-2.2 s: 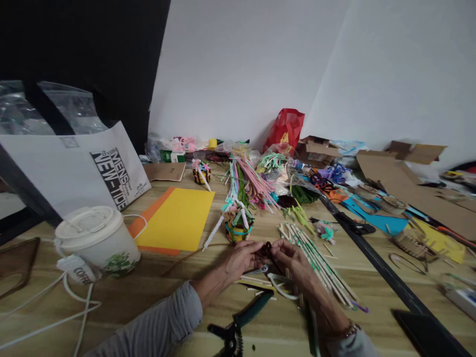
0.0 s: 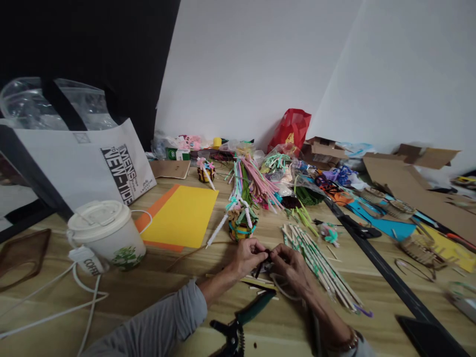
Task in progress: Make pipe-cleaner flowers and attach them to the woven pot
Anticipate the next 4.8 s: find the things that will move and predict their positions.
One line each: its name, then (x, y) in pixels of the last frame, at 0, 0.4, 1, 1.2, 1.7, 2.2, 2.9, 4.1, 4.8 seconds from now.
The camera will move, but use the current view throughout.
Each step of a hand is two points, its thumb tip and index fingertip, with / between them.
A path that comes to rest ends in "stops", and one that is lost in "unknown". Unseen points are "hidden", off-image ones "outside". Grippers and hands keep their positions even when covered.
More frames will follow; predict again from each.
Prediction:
right hand: (270, 254)/(272, 261) (272, 257)/(268, 253) (272, 256)/(269, 258) (272, 256)/(268, 254) (272, 258)/(268, 257) (272, 257)/(269, 258) (273, 253)/(268, 252) (272, 251)/(273, 256) (272, 254)/(270, 261)

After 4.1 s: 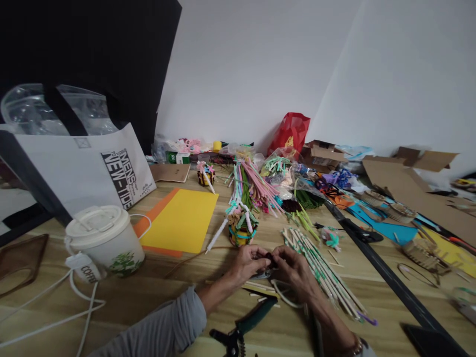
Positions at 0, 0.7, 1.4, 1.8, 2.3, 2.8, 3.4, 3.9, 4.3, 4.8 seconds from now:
left hand: (274, 261)/(271, 259) (274, 266)/(270, 266) (271, 253)/(270, 250) (275, 256)/(275, 257) (275, 258)/(271, 260) (272, 258)/(264, 260) (270, 256)/(268, 254) (268, 251)/(266, 250) (272, 255)/(268, 253) (273, 259)/(266, 259)

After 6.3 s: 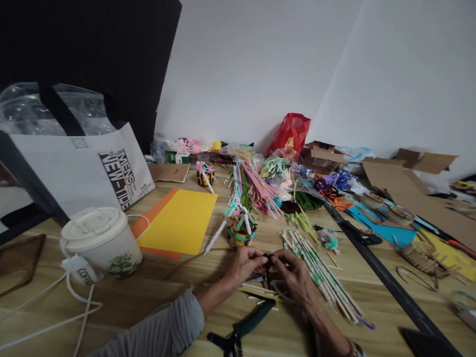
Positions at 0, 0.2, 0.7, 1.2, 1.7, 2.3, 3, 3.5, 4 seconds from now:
dark brown pipe-cleaner flower: (268, 260) (267, 261) (267, 261) (270, 256) (272, 254) (269, 258) (272, 244) (274, 243) (256, 223)
right hand: (271, 257)/(271, 263) (272, 259)/(269, 265) (270, 260)/(269, 266) (277, 254)/(274, 256) (276, 255)/(274, 254) (272, 259)/(271, 257) (275, 257)/(274, 250) (276, 248)/(273, 246) (259, 223)/(259, 222)

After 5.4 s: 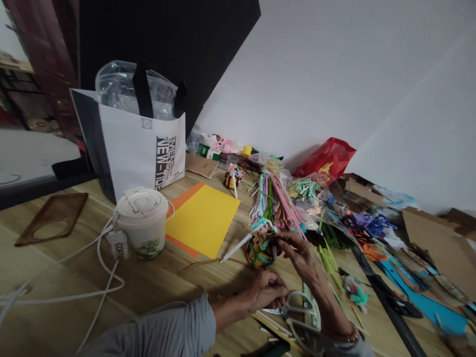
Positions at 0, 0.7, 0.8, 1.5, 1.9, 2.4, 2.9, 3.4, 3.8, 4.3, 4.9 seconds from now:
dark brown pipe-cleaner flower: (275, 240) (273, 243) (273, 243) (288, 243) (285, 243) (284, 244) (284, 245) (287, 243) (282, 246) (277, 248) (275, 248)
left hand: (293, 291)/(286, 297) (292, 292)/(286, 298) (293, 292)/(286, 298) (284, 272)/(285, 288) (284, 274)/(285, 289) (280, 264)/(285, 288) (266, 252)/(284, 286) stops
right hand: (279, 242)/(275, 239) (278, 247)/(274, 250) (278, 247)/(274, 248) (296, 244)/(294, 241) (291, 245)/(288, 243) (291, 246)/(286, 243) (292, 247)/(287, 244) (294, 244)/(289, 241) (290, 245)/(286, 241) (282, 248)/(277, 245) (283, 249)/(274, 249)

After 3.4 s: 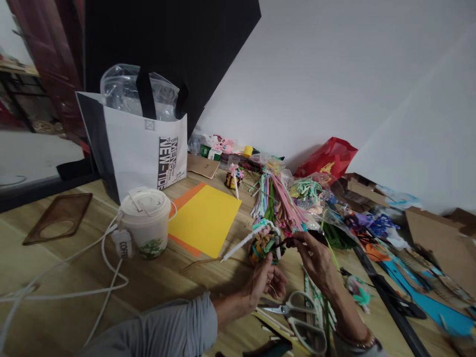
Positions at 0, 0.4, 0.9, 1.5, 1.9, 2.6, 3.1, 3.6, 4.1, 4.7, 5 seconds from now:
dark brown pipe-cleaner flower: (288, 242) (283, 245) (278, 247) (276, 247) stops
left hand: (268, 253)/(285, 284) (267, 253)/(285, 284) (267, 254)/(285, 285) (268, 253)/(285, 285) (268, 252)/(284, 286) (268, 253)/(284, 285) (281, 265)/(284, 282) (283, 271)/(284, 283) stops
right hand: (295, 242)/(291, 240) (291, 244)/(288, 240) (283, 247)/(278, 244) (284, 248)/(275, 248) (280, 250)/(270, 240) (281, 243)/(277, 243) (279, 244)/(274, 249) (289, 246)/(286, 244) (278, 246)/(277, 247) (276, 243)/(279, 244) (277, 245)/(275, 248)

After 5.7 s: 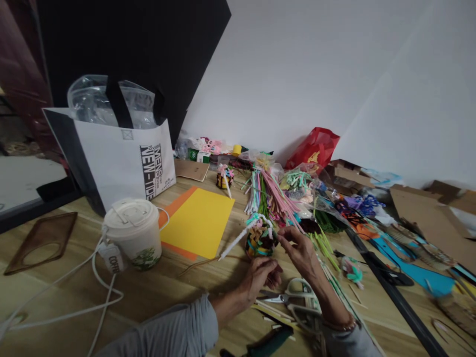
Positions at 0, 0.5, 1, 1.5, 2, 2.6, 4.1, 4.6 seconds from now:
left hand: (278, 262)/(279, 273) (279, 261)/(281, 276) (280, 259)/(278, 272) (264, 236)/(266, 228) (262, 235)/(264, 235) (262, 240)/(267, 234) (259, 236)/(261, 231) (251, 225)/(251, 225)
right hand: (278, 237)/(279, 240) (270, 238)/(270, 240) (275, 245)/(275, 245) (275, 239)/(273, 238) (272, 238)/(272, 238) (274, 236)/(269, 237) (271, 240)/(269, 238) (272, 241)/(273, 238)

